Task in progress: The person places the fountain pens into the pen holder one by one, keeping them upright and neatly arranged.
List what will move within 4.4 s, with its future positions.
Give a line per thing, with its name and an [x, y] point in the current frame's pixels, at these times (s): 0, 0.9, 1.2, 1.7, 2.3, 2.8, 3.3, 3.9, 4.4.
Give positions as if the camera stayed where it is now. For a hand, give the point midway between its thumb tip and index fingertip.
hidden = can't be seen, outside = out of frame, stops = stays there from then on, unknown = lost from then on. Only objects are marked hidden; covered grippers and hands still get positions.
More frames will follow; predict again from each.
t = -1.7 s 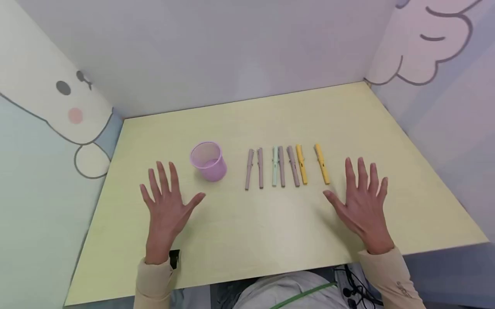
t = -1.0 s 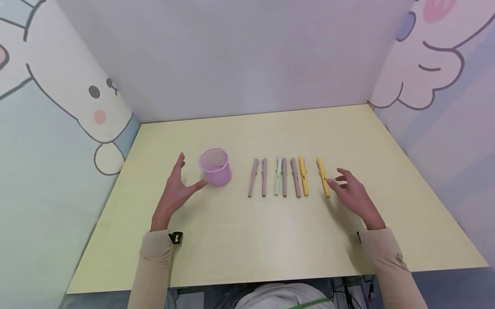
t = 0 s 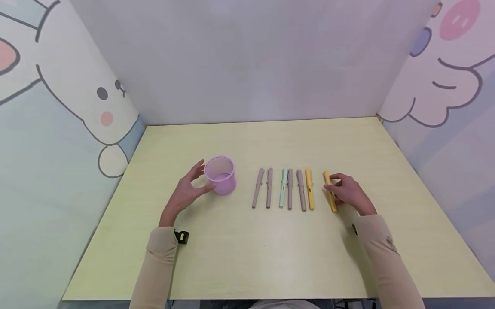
yellow fountain pen: [330, 191] [331, 192] [332, 191] [333, 192] [329, 184] [323, 176] [306, 169] [278, 160] [255, 156]
right hand: [330, 183] [330, 182] [331, 181] [331, 180] [331, 170] [327, 162] [312, 155] [285, 147] [262, 142]

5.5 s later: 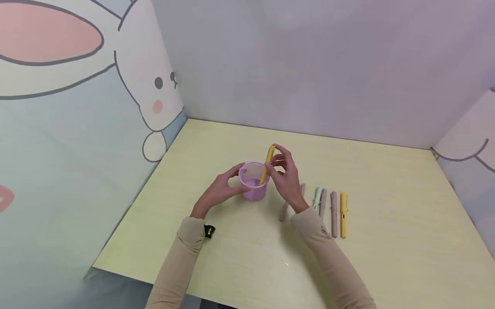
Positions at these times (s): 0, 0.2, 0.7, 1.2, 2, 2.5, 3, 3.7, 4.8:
yellow fountain pen: [267, 165] [263, 169] [257, 171] stops
right hand: [271, 155] [269, 156] [282, 157] [321, 158] [354, 178] [355, 193] [352, 201] stops

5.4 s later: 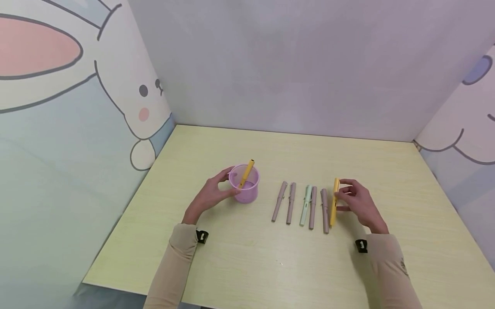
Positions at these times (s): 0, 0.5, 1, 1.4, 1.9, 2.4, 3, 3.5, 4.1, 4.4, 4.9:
yellow fountain pen: [334, 203] [326, 191] [311, 181] [299, 178] [284, 174] [275, 168] [266, 165] [251, 175] stops
right hand: [340, 188] [332, 179] [319, 167] [307, 164] [292, 162] [283, 157] [275, 155] [264, 161] [280, 161] [290, 161] [309, 164]

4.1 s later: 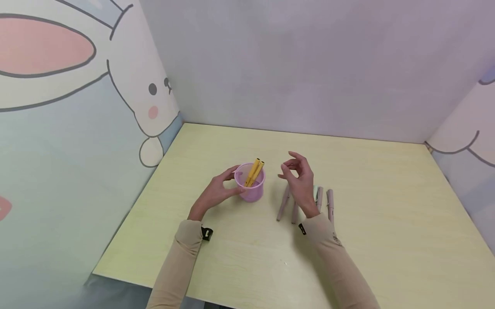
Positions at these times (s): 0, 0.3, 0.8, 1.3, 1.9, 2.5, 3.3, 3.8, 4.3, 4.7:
right hand: [287, 160] [296, 161] [316, 164] [334, 170] [340, 180] [340, 191] [333, 199] [334, 199] [339, 197] [340, 188]

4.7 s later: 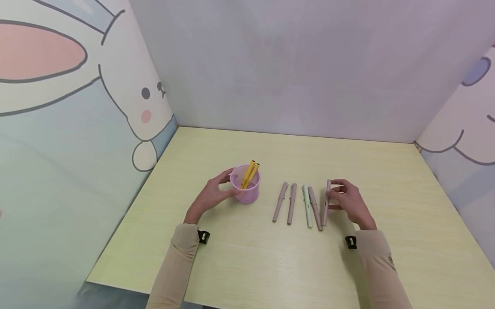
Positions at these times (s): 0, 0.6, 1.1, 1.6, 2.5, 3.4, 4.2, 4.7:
mauve fountain pen: [326, 203] [316, 189] [300, 183] [287, 179] [270, 168] [254, 178] stops
right hand: [332, 188] [321, 176] [309, 169] [295, 164] [282, 156] [279, 162] [315, 170] [320, 183]

